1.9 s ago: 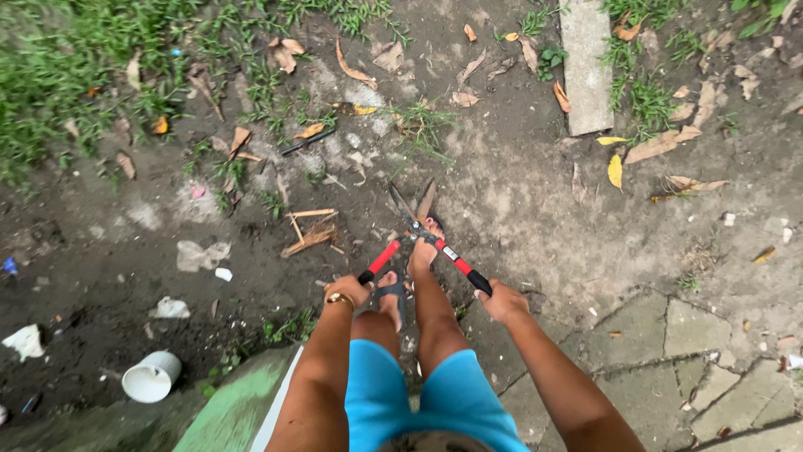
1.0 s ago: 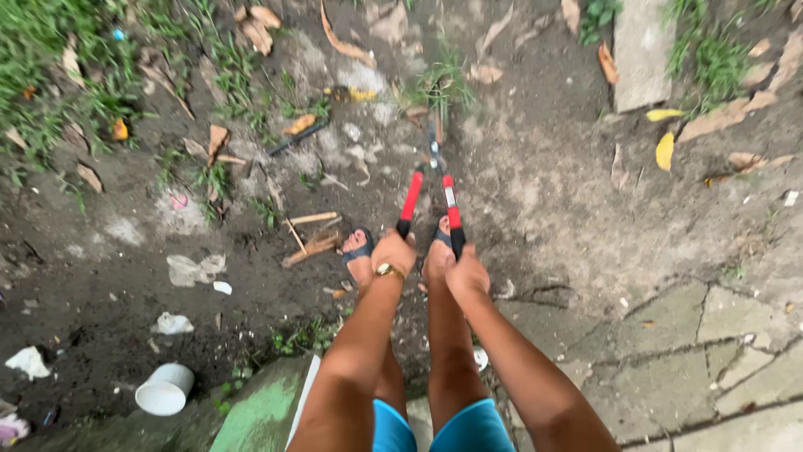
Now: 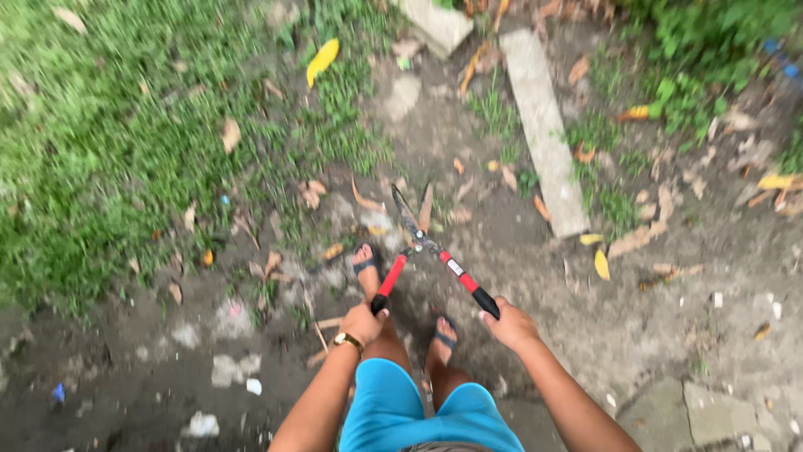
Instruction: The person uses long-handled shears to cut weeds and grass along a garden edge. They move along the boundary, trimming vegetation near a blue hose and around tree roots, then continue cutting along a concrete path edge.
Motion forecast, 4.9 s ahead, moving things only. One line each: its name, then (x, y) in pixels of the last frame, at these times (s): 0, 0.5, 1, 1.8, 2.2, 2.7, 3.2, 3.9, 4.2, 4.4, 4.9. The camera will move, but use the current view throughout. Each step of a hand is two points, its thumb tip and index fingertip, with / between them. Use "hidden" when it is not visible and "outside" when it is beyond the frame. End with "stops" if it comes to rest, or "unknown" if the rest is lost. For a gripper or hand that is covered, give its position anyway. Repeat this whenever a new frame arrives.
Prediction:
red-handled hedge shears: (419, 237) (333, 118) (262, 65) (202, 50) (146, 13) outside outside outside outside stops
left hand: (385, 314)/(370, 312) (294, 188)/(284, 192) (247, 122)/(244, 131) (219, 87)/(223, 104) (133, 74)/(138, 87) outside outside outside outside outside outside
right hand: (482, 315)/(494, 306) (395, 185)/(412, 178) (326, 74)/(340, 70) (230, 68)/(243, 56) (186, 21)/(207, 11) outside outside outside outside outside outside

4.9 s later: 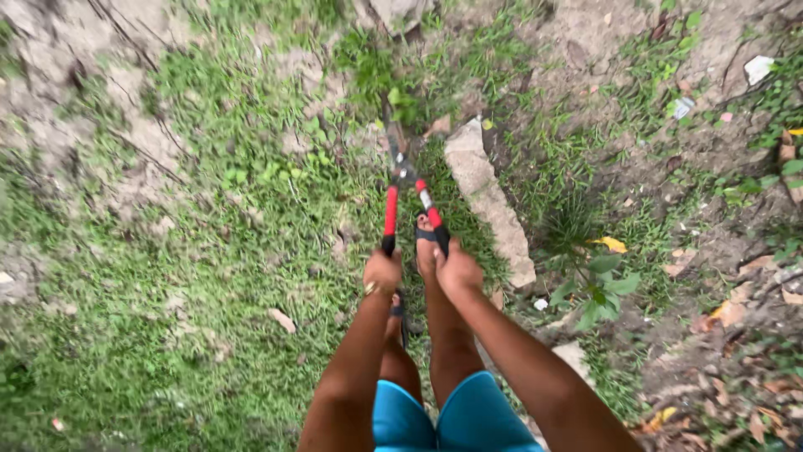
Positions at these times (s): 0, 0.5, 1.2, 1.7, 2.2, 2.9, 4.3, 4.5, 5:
red-handled hedge shears: (401, 167) (452, 233) (548, 294) (559, 287) (568, 290) (564, 294) (551, 361) (549, 368) (574, 388)
left hand: (393, 249)/(379, 255) (387, 290)/(371, 284) (497, 298)/(485, 286) (508, 315)/(495, 303) (498, 293)/(489, 278) (487, 316)/(474, 301) (511, 359)/(506, 346) (506, 386)/(499, 370) (526, 413)/(516, 394)
right hand: (439, 251)/(455, 246) (465, 334)/(477, 327) (511, 367)/(516, 367) (525, 357)/(529, 359) (562, 374)/(565, 370) (557, 384)/(565, 378) (511, 427)/(510, 426) (501, 420)/(500, 423) outside/(517, 449)

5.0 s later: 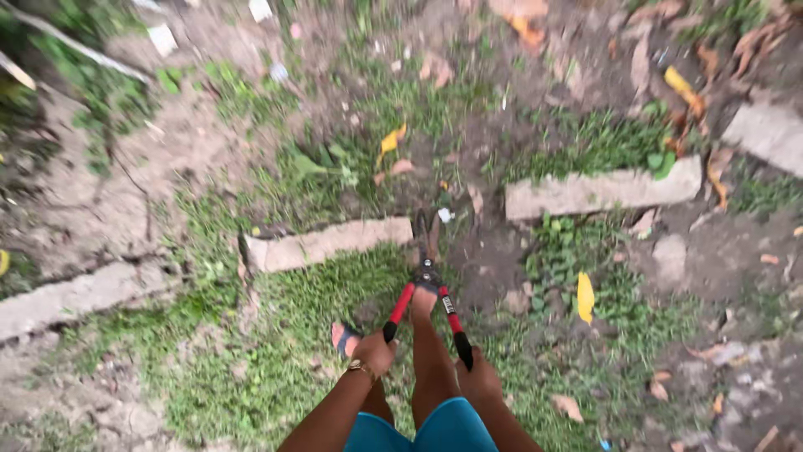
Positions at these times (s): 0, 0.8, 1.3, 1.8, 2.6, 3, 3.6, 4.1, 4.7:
red-handled hedge shears: (427, 269) (419, 97) outside outside outside outside outside outside outside
left hand: (396, 341)/(386, 338) (366, 164)/(354, 164) (370, 20)/(364, 29) (358, 49)/(351, 53) (402, 57)/(390, 53) (428, 23)/(414, 35) (379, 31)/(368, 47) outside outside
right hand: (460, 359)/(471, 351) (497, 163)/(504, 155) (456, 25)/(468, 26) (483, 39)/(495, 30) (532, 10)/(539, 1) (482, 10)/(492, 10) outside outside outside

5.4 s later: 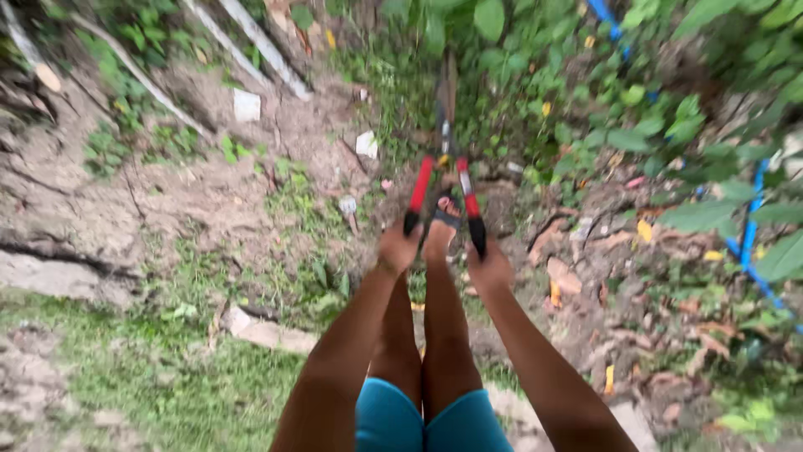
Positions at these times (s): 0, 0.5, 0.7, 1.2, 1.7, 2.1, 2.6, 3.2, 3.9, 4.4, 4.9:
red-handled hedge shears: (445, 136) (450, 91) (443, 46) (450, 119) outside (377, 108) (438, 125) (597, 216) (641, 235) (635, 175) (600, 224)
left hand: (422, 225)/(411, 213) (388, 168)/(382, 172) (407, 140)/(397, 144) (402, 217)/(395, 206) (388, 93)/(380, 106) (314, 198)/(309, 185) (335, 162)/(326, 150) (540, 209)/(534, 199) (594, 269)/(584, 249) (558, 193)/(544, 178) (528, 271)/(516, 254)
right hand: (467, 245)/(481, 241) (537, 178)/(548, 159) (515, 132)/(525, 121) (528, 217)/(536, 202) (449, 89)/(470, 73) (446, 219)/(459, 203) (455, 265)/(476, 252) (546, 329)/(554, 326) (587, 324)/(589, 324) (614, 276)/(627, 272) (581, 335)/(594, 326)

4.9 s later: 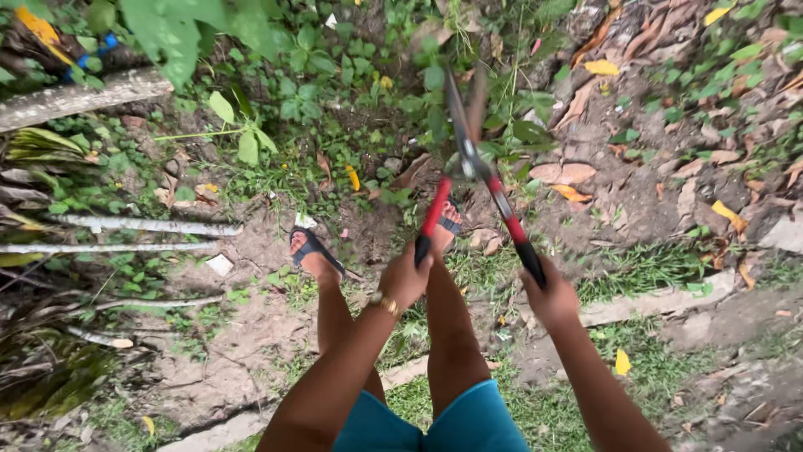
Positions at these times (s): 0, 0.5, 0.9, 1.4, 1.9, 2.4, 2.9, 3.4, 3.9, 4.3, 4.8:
red-handled hedge shears: (469, 157) (367, 156) (315, 105) (388, 236) (409, 157) (410, 209) (373, 176) (402, 203) (525, 149) outside outside
left hand: (429, 256)/(416, 245) (319, 262)/(314, 253) (334, 208)/(323, 201) (337, 327)/(334, 324) (362, 234)/(353, 222) (373, 301)/(368, 289) (353, 264)/(346, 254) (389, 317)/(375, 310) (418, 249)/(409, 237) (428, 93)/(413, 86) outside
right hand: (524, 271)/(541, 249) (478, 225)/(483, 201) (380, 207)/(393, 184) (470, 333)/(482, 309) (451, 255)/(468, 239) (466, 313)/(482, 292) (418, 267)/(433, 254) (453, 320)/(470, 294) (608, 271)/(612, 246) (605, 131)/(614, 109) outside

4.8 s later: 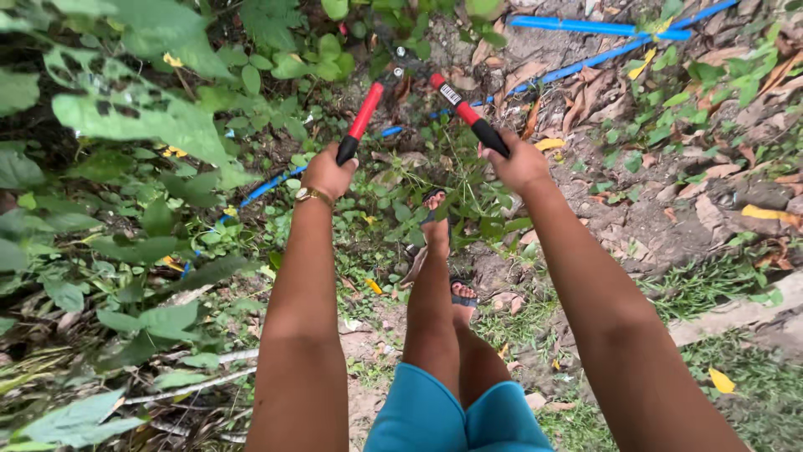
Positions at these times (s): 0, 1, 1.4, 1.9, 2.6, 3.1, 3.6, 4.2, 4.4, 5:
red-handled hedge shears: (400, 59) (569, 63) (400, 149) (482, 160) (557, 33) (620, 50) outside outside outside outside
left hand: (358, 163)/(347, 154) (480, 180)/(462, 166) (397, 258)/(391, 270) (459, 276)/(445, 261) (525, 149)/(513, 150) (554, 207)/(529, 195) (517, 40)/(505, 53) (522, 55)/(505, 68) (629, 87)/(596, 86) outside
right hand: (485, 155)/(497, 130) (595, 222)/(620, 197) (502, 213)/(504, 194) (567, 268)/(573, 243) (599, 148)/(616, 131) (774, 169)/(781, 126) outside outside (768, 89)/(784, 64) outside

